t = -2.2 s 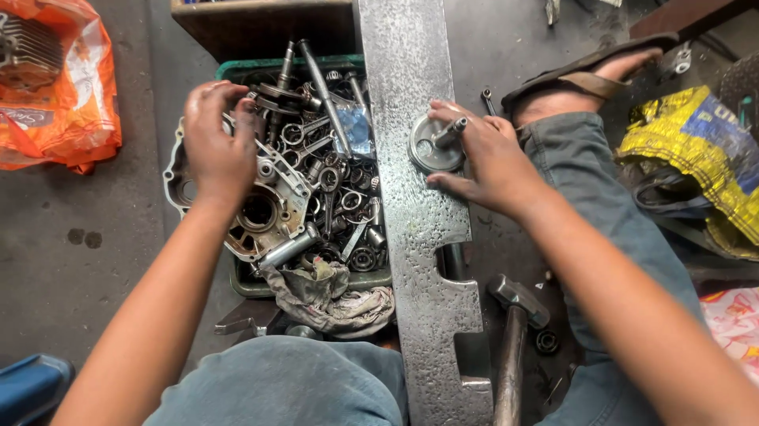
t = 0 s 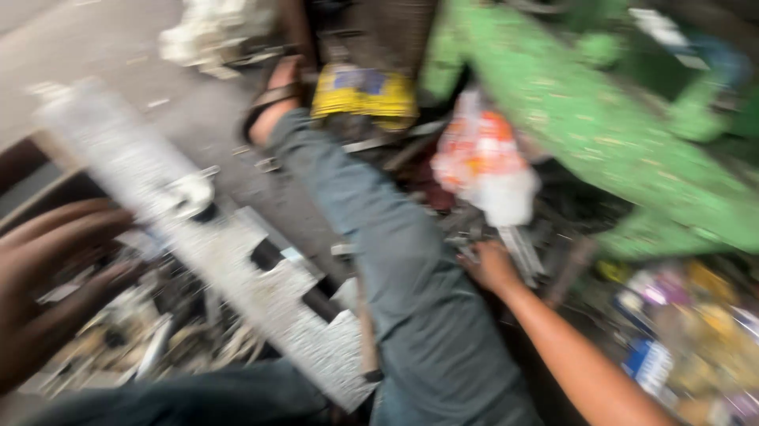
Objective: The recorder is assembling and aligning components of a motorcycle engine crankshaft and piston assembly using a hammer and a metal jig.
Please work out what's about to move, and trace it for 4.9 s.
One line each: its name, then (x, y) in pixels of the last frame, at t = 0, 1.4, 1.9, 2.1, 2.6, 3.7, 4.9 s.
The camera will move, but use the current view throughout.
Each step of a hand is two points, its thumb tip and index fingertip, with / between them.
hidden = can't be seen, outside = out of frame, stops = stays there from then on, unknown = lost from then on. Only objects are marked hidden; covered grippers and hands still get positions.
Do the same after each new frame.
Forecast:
steel crankshaft with connecting rod: (190, 195) (190, 195) (191, 198) (185, 198) (131, 203) stops
sledge hammer: (363, 310) (363, 310) (363, 310) (363, 310) (358, 276) (128, 166) (180, 158)
large hex bolt: hidden outside (64, 185) (70, 183) (118, 176) (159, 181) (129, 175)
right hand: (465, 255)/(474, 251) (124, 183)/(98, 126) (190, 207)/(146, 181) (190, 207)/(158, 187) (342, 256)/(360, 234) (167, 183)/(174, 153) (221, 141)/(230, 123)

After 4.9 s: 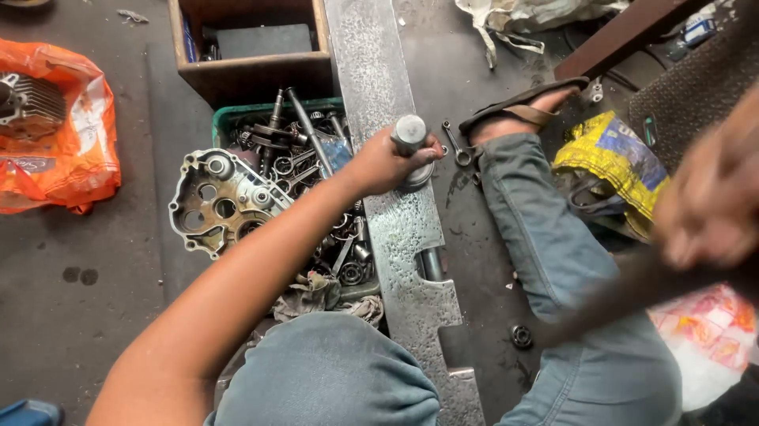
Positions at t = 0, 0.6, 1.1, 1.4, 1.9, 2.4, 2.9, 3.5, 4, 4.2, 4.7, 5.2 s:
steel crankshaft with connecting rod: (416, 175) (416, 175) (416, 175) (416, 175) (416, 175) (416, 175) (416, 175) (416, 175) (419, 197) (419, 205) (421, 221) (414, 207)
sledge hammer: (676, 270) (597, 304) (525, 211) (645, 292) (524, 249) (594, 176) (559, 290) (527, 265) (503, 306) (504, 308) (507, 303) (511, 309)
large hex bolt: (409, 136) (409, 141) (422, 133) (414, 139) (431, 149) (428, 141) (425, 131) (384, 142) (339, 160) stops
left hand: (436, 157)/(434, 152) (432, 167)/(433, 158) (440, 159)/(443, 145) (438, 157)/(435, 154) (430, 169)/(438, 151) (436, 176)/(440, 171) (442, 152)/(443, 144) (405, 153)/(407, 133) (432, 168)/(431, 142) (418, 185)/(402, 168) (415, 246)/(391, 221) (416, 234)/(400, 224)
right hand: (639, 230)/(633, 202) (564, 310)/(574, 287) (474, 210)/(485, 186) (601, 298)/(605, 283) (481, 247)/(509, 238) (541, 216)/(541, 201) (524, 298)/(530, 283) (490, 253)/(504, 239) (490, 282)/(498, 266) (491, 277)/(498, 259) (489, 280)/(500, 260) (485, 283)/(504, 262)

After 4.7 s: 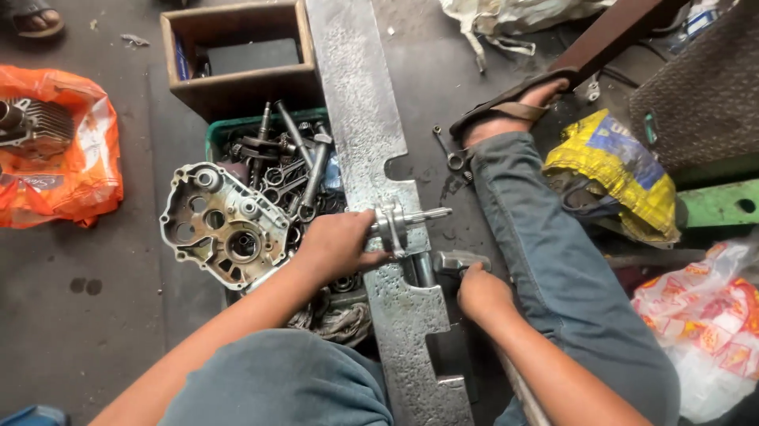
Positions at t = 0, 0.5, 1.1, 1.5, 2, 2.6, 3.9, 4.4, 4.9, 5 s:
steel crankshaft with connecting rod: (393, 228) (383, 214) (379, 229) (383, 226) (370, 206) (374, 198) (387, 234) (405, 252) (409, 172) (414, 165)
sledge hammer: (487, 308) (480, 310) (460, 286) (319, 279) (396, 299) (457, 297) (466, 306) (415, 294) stops
left hand: (386, 254)/(362, 229) (384, 241)/(372, 232) (381, 254)/(365, 226) (387, 259)/(367, 233) (378, 233)/(357, 221) (380, 223)/(347, 211) (382, 266)/(352, 231) (383, 240)/(373, 264) (363, 157)/(365, 175) (336, 155)/(323, 159)
right hand: (470, 284)/(482, 264) (466, 287)/(486, 265) (479, 270)/(479, 264) (442, 247)/(454, 258) (485, 279)/(483, 280) (461, 274)/(470, 281) (468, 291)/(485, 274) (453, 262)/(464, 234) (412, 139)/(398, 139) (402, 139)/(403, 135)

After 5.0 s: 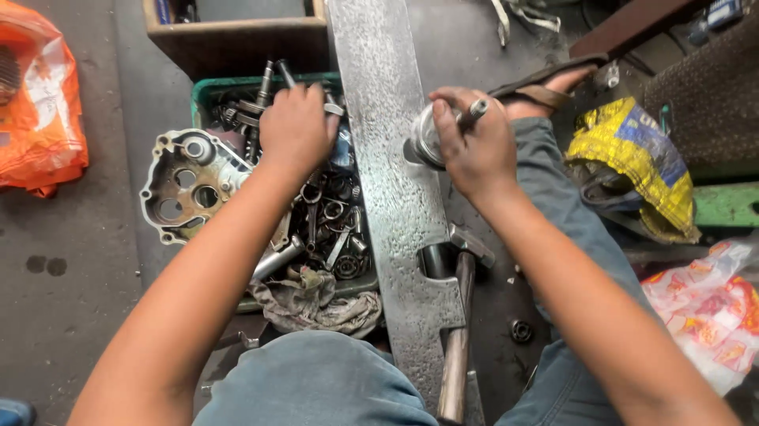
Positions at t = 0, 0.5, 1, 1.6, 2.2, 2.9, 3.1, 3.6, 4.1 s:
steel crankshaft with connecting rod: (436, 134) (415, 157) stops
sledge hammer: (463, 298) (463, 298) (510, 290) (508, 230) (653, 90) (487, 293) (520, 348) (474, 262) (708, 373)
large hex bolt: (327, 114) (282, 90) (420, 122) (408, 132) (415, 136) (408, 139) (403, 122) (414, 127) (411, 127)
left hand: (352, 114)/(335, 117) (329, 110)/(327, 111) (458, 135)/(463, 131) (430, 146)/(435, 140) (432, 147)/(438, 143) (424, 150)/(434, 143) (427, 147)/(432, 142) stops
right hand: (438, 104)/(436, 99) (475, 173)/(485, 165) (487, 250)/(485, 255) (500, 189)/(514, 137) (536, 165)/(551, 130) (465, 203)/(477, 164) (503, 299)/(518, 260) (471, 156)/(483, 109) (623, 258)/(633, 235)

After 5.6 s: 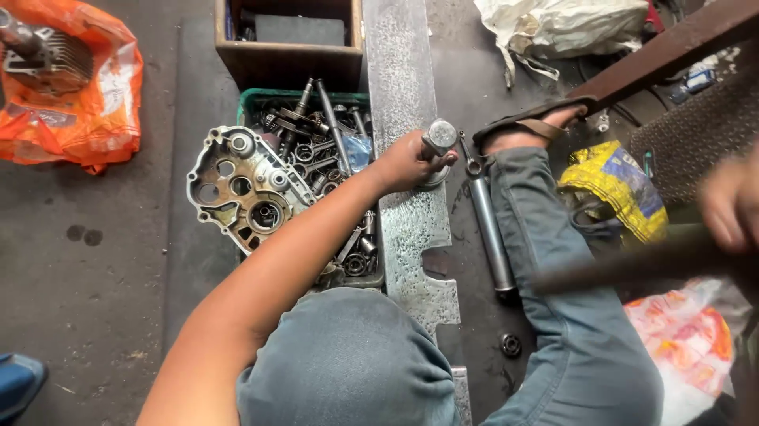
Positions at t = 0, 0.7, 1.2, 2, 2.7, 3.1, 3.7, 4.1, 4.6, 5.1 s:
steel crankshaft with connecting rod: (435, 175) (435, 175) (435, 175) (435, 175) (435, 175) (442, 158) (518, 192) (513, 209) (517, 156) (454, 148)
sledge hammer: (700, 254) (659, 217) (533, 259) (505, 296) (494, 289) stops
large hex bolt: (439, 140) (431, 143) (435, 152) (414, 142) (360, 170) (365, 164) (351, 153) (351, 153) (376, 169) (335, 112)
left hand: (457, 159)/(446, 161) (453, 158)/(448, 154) (450, 167)/(451, 160) (436, 159)/(442, 142) (342, 152)/(337, 130) (359, 153)/(353, 137) (471, 181)/(486, 140) (488, 211)/(503, 158) (373, 161)/(372, 155) (378, 109)/(370, 114)
right hand: (621, 218)/(631, 202) (620, 242)/(613, 237) (509, 255)/(516, 238) (487, 284)/(502, 272) (479, 178)/(482, 151) (435, 197)/(452, 120) (570, 177)/(495, 185) (562, 195)/(478, 208) (501, 187)/(523, 132) (464, 186)/(455, 128)

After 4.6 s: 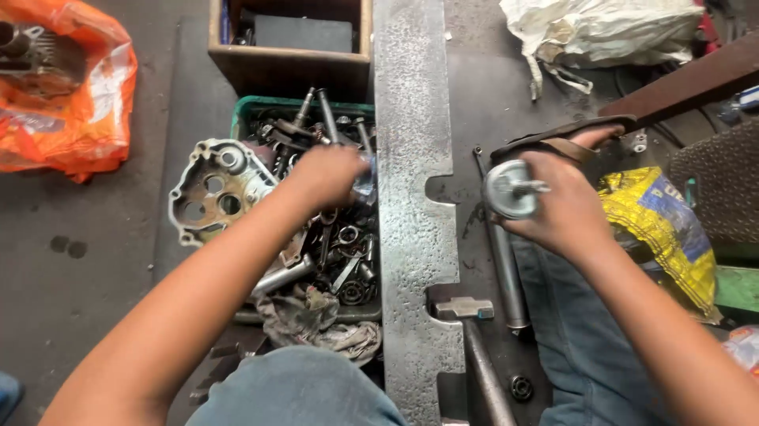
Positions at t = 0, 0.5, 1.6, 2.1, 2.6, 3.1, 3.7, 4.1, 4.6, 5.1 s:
steel crankshaft with connecting rod: (512, 191) (443, 176) (430, 208) (430, 208) (439, 178) (481, 193) (412, 196) (442, 303) outside outside
sledge hammer: (477, 353) (477, 353) (672, 247) (496, 371) (490, 375) stops
large hex bolt: (359, 189) (313, 128) (447, 180) (442, 163) (423, 152) (297, 175) stops
dirty grey rag: (318, 330) (318, 330) (318, 330) (318, 330) (318, 330) (318, 330) (318, 330) (318, 330) (318, 330) (322, 364)
left hand: (357, 181)/(356, 173) (357, 130)/(349, 134) (457, 199)/(464, 199) (446, 187)/(461, 184) (421, 168)/(430, 151) (393, 185)/(403, 147) (380, 199)/(371, 194) (380, 258)/(375, 259) (431, 358)/(442, 340) (334, 358)/(332, 333)
right hand: (494, 220)/(523, 159) (455, 213)/(448, 148) (564, 253)/(567, 221) (468, 346)/(484, 337) (453, 196)/(459, 163) (490, 170)/(493, 161) (643, 334)/(601, 322) (568, 326)/(546, 317) outside outside

